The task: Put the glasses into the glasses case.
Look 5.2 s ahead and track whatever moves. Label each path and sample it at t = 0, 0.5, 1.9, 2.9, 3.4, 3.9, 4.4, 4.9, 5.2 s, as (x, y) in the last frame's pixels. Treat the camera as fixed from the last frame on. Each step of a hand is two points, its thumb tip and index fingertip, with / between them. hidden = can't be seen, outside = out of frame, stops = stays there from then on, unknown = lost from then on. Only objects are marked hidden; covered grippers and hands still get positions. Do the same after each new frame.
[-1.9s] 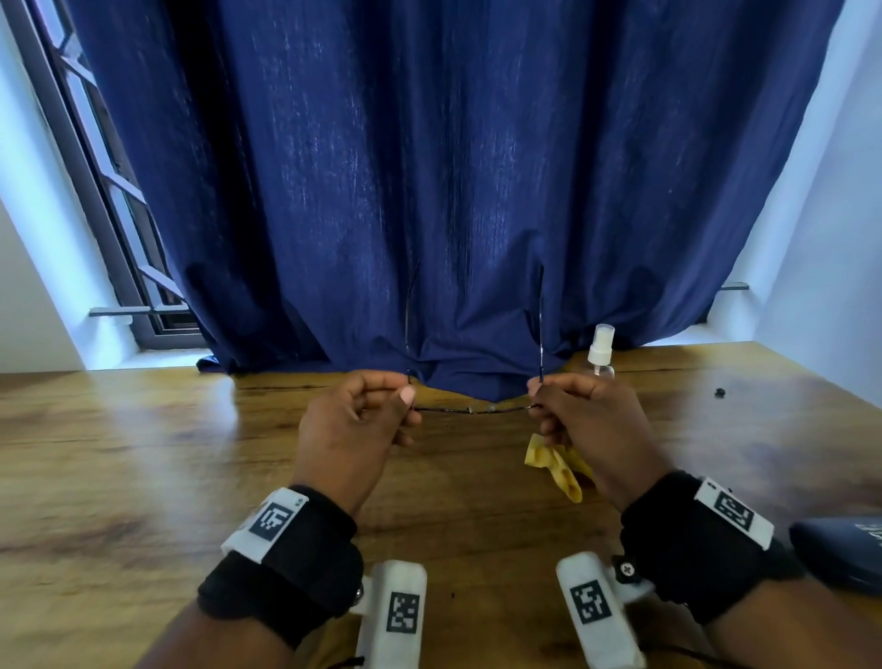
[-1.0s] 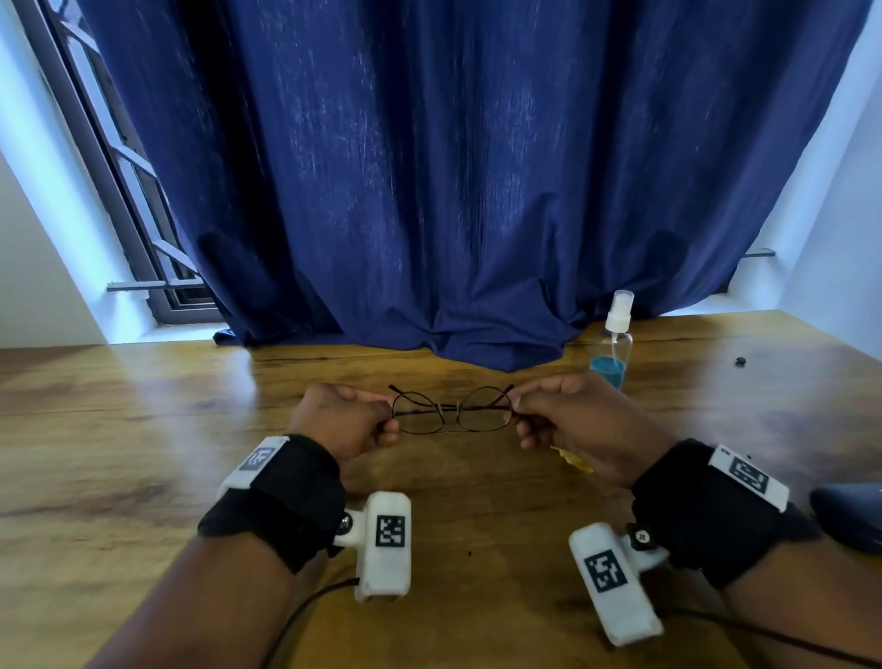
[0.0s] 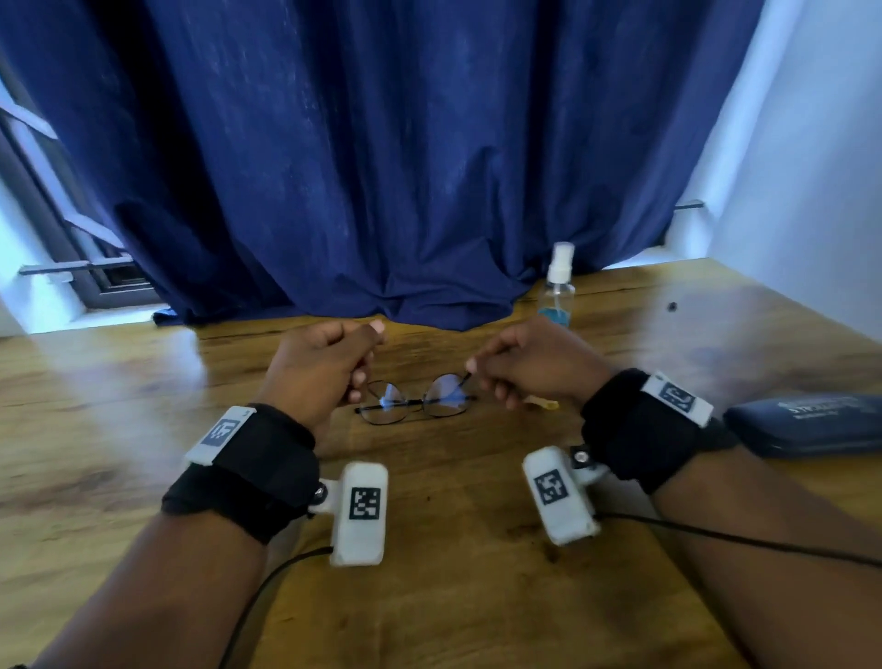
round thin-framed glasses: (415, 400) (415, 400) (415, 400) (415, 400) (415, 400) (415, 400) (415, 400) (412, 408) (463, 302)
dark blue glasses case: (813, 425) (813, 425) (420, 302) (407, 296) (456, 321) (333, 252) (344, 260) (348, 261) (315, 259)
left hand: (379, 325)/(384, 344) (431, 330)/(442, 337) (385, 305)/(387, 286) (399, 306)/(387, 287) (433, 343)/(379, 252) (340, 277)/(272, 220) (350, 281)/(283, 226) (358, 290)/(291, 227) (335, 290)/(263, 234)
right hand: (469, 365)/(477, 377) (693, 411)/(676, 379) (438, 273)/(449, 273) (405, 335)/(405, 252) (480, 248)/(480, 233) (433, 360)/(427, 342) (411, 426)/(399, 390) (412, 427)/(415, 420) (456, 331)/(455, 334)

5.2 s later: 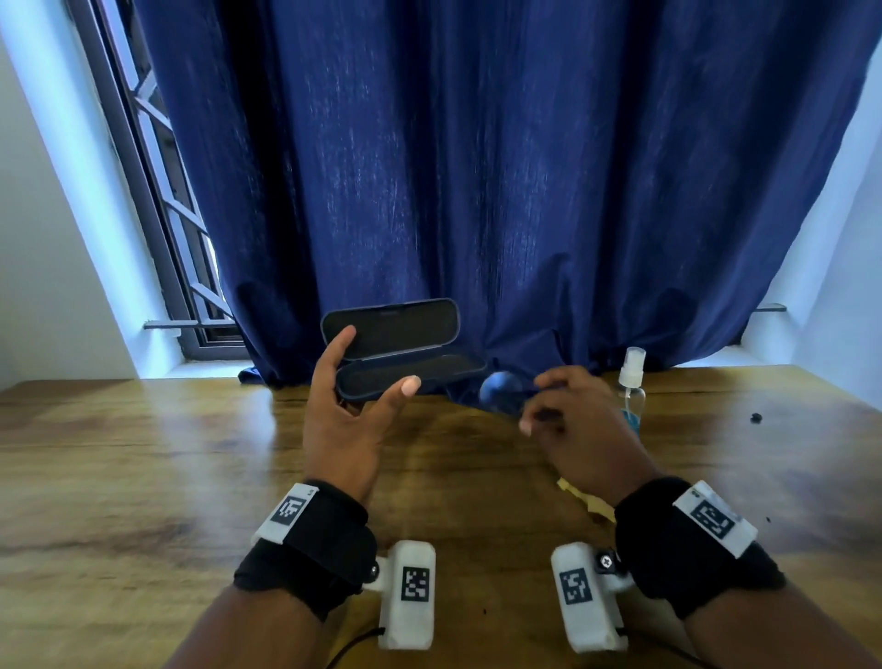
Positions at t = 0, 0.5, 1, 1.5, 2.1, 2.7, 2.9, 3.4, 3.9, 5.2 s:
round thin-framed glasses: (529, 399) (500, 391) (493, 407) (499, 410) (508, 419) (497, 397) (482, 383) hidden hidden hidden
dark blue glasses case: (401, 355) (491, 387) (492, 389) (499, 391) (504, 400) (493, 379) (482, 374) (479, 384) (476, 392) (497, 464)
left hand: (413, 382)/(356, 326) (489, 441)/(442, 347) (494, 443)/(442, 343) (498, 444)/(439, 338) (502, 449)/(426, 341) (485, 429)/(429, 341) (468, 411)/(417, 349) (462, 412)/(432, 366) (469, 412)/(441, 373) (431, 379)/(430, 360)
right hand: (521, 427)/(520, 430) (504, 408)/(501, 406) (494, 420)/(490, 423) (498, 420)/(499, 427) (507, 426)/(510, 433) (526, 387)/(560, 294) (506, 428)/(540, 299) (517, 404)/(516, 351) (507, 414)/(506, 364) (520, 404)/(515, 392)

